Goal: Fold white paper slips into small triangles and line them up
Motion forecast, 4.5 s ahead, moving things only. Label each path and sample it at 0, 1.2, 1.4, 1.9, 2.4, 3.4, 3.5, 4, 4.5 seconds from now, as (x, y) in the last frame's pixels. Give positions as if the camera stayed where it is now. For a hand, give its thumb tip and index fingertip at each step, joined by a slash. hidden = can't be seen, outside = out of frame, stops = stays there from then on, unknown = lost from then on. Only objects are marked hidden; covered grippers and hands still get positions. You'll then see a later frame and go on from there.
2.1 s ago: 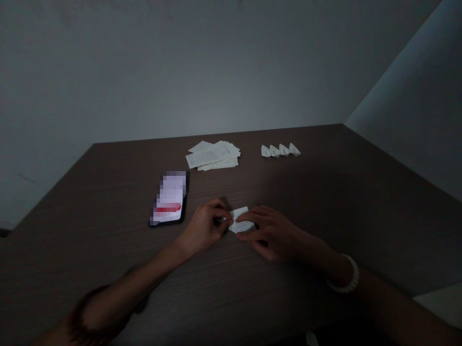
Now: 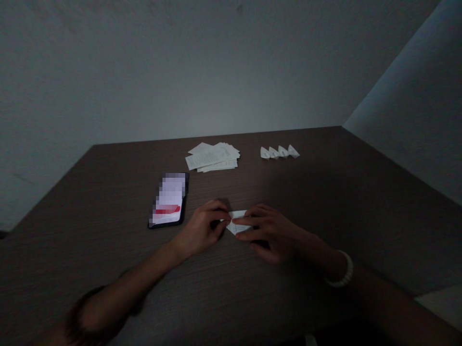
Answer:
left hand: (229, 221)/(234, 224) (220, 231)/(231, 230) (216, 226)/(224, 226) (217, 234)/(228, 229) (216, 232)/(227, 227) (214, 230)/(226, 228) (213, 230)/(225, 228) (216, 231)/(227, 226) (227, 226)/(229, 214)
right hand: (253, 246)/(238, 241) (252, 247)/(239, 242) (252, 246)/(239, 241) (251, 247)/(239, 240) (252, 246)/(232, 233) (249, 249)/(238, 241) (250, 249)/(240, 242) (249, 224)/(243, 211) (249, 223)/(242, 211)

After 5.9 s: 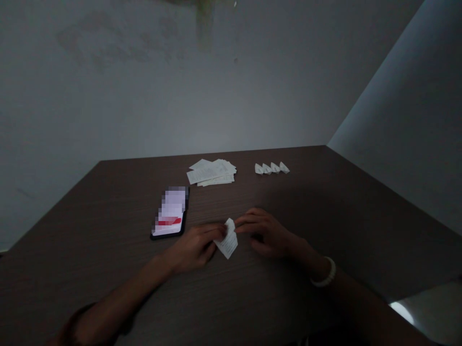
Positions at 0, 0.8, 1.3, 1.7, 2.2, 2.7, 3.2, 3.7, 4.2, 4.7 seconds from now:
left hand: (217, 242)/(228, 243) (218, 247)/(224, 250) (215, 245)/(222, 249) (218, 244)/(224, 247) (226, 233)/(228, 237) (224, 235)/(226, 239) (223, 237)/(225, 241) (225, 234)/(226, 239) stops
right hand: (253, 242)/(235, 235) (241, 245)/(238, 241) (246, 255)/(232, 253) stops

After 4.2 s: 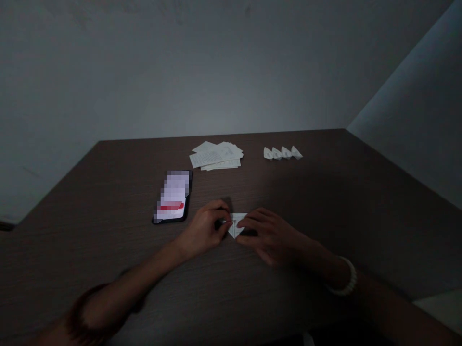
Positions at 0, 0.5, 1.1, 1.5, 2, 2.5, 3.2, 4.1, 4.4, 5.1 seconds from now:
left hand: (230, 222)/(233, 226) (231, 223)/(234, 224) (230, 223)/(235, 226) (230, 222)/(235, 226) (232, 222)/(235, 225) (217, 238)/(232, 234) (218, 238)/(231, 235) (219, 235)/(232, 235) (212, 227)/(221, 224) (213, 227)/(223, 225)

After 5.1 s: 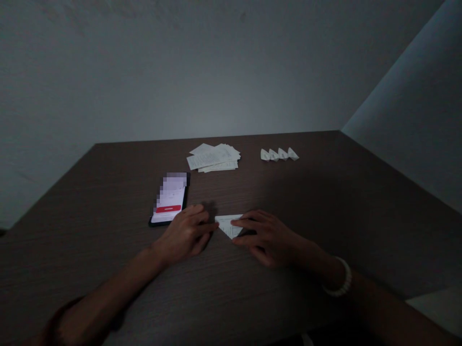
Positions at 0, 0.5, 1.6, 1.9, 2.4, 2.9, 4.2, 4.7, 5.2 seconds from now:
left hand: (210, 229)/(221, 227) (210, 229)/(220, 229) (226, 227)/(230, 218) (226, 226)/(230, 224) (226, 224)/(226, 231) (218, 237)/(229, 230) (217, 240)/(229, 230) (217, 240)/(229, 232) (220, 239)/(234, 230)
right hand: (250, 247)/(235, 245) (248, 249)/(228, 241) (238, 225)/(238, 219) (238, 223)/(239, 223) (241, 223)/(234, 225) (246, 231)/(236, 228) (252, 230)/(246, 227) (247, 229)/(241, 228) (243, 231)/(241, 231)

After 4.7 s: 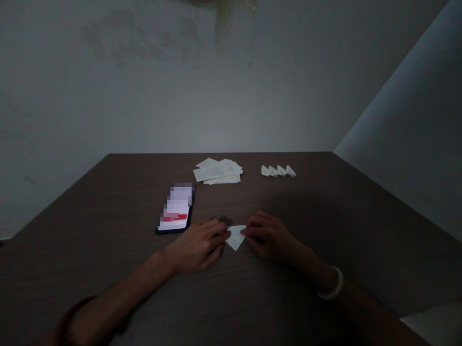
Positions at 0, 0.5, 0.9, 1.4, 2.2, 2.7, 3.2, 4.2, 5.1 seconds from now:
left hand: (222, 247)/(233, 240) (225, 246)/(237, 238) (219, 243)/(228, 243) (217, 241)/(225, 238) (220, 244)/(225, 241) (219, 241)/(220, 244) (223, 238)/(220, 237) (225, 242)/(231, 221) (224, 240)/(228, 241)

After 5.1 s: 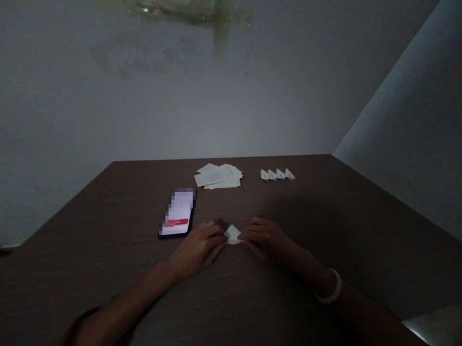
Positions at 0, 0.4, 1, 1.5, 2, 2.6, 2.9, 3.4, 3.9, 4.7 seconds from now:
left hand: (225, 243)/(229, 245) (225, 246)/(223, 248) (230, 237)/(228, 239) (231, 235)/(231, 237) (234, 237)/(232, 240) (232, 237)/(231, 240) (232, 237)/(232, 239) (228, 237)/(233, 240) (228, 236)/(232, 241) (230, 238)/(230, 234)
right hand: (248, 242)/(240, 243) (247, 243)/(246, 244) (243, 236)/(247, 235) (244, 232)/(247, 234) (243, 236)/(248, 235) (242, 235)/(246, 233) (242, 235)/(246, 234) (244, 239)/(237, 242) (256, 240)/(248, 244) (245, 238)/(245, 233)

